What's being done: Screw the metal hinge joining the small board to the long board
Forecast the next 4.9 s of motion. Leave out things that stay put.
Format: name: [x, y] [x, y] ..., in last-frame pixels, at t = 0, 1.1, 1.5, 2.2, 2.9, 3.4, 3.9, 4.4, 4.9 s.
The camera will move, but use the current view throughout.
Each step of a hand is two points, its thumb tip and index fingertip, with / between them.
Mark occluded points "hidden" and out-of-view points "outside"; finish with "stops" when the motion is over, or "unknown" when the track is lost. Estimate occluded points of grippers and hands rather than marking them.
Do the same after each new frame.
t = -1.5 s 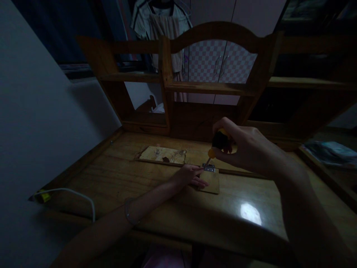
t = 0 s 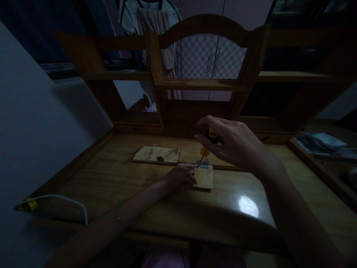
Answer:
right hand: [203, 138]/[199, 125] [206, 135]/[200, 119] [204, 132]/[203, 124] [202, 134]/[217, 130] [210, 140]/[201, 129] [204, 138]/[200, 122] [201, 136]/[201, 125] [205, 135]/[214, 129] [208, 137]/[198, 117]

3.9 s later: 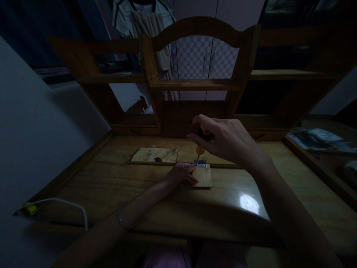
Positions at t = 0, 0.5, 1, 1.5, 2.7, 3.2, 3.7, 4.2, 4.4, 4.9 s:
yellow and black screwdriver: [202, 142] [203, 141] [201, 141] [202, 140] [203, 141] [203, 141] [203, 143] [201, 142] [200, 141] [208, 135]
right hand: [194, 136]/[195, 125] [198, 135]/[208, 128] [201, 137]/[192, 117] [201, 138]/[196, 123] [202, 135]/[207, 129] [199, 134]/[207, 130] [199, 139]/[193, 133] [199, 139]/[192, 128] [201, 144]/[191, 127] [210, 138]/[201, 120]

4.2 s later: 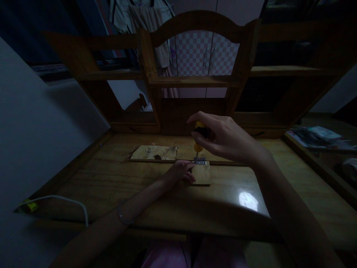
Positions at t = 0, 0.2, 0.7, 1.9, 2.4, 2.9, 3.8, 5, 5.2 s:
yellow and black screwdriver: [199, 138] [199, 138] [207, 132] [271, 108] [274, 108] [266, 114] [260, 114] [240, 122] [226, 127]
left hand: [196, 164]/[196, 170] [197, 164]/[195, 170] [197, 164]/[195, 169] [122, 131]/[118, 136] unknown
right hand: [198, 136]/[190, 125] [199, 140]/[190, 124] [209, 135]/[200, 116] [278, 102]/[278, 76] [274, 103]/[279, 78] [266, 107]/[268, 84] [260, 111]/[259, 93] [244, 120]/[240, 104] [227, 126]/[224, 111]

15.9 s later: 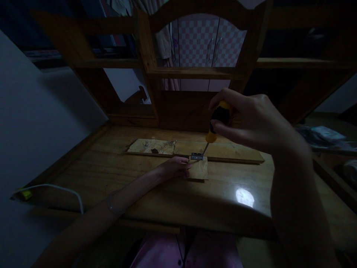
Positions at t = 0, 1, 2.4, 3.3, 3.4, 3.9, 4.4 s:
left hand: [193, 166]/[189, 168] [193, 166]/[187, 167] [199, 159]/[198, 162] stops
right hand: [216, 125]/[213, 111] [212, 125]/[207, 113] [214, 121]/[209, 111] [208, 124]/[205, 112] [212, 126]/[205, 114] [207, 122]/[211, 116] [211, 124]/[207, 115]

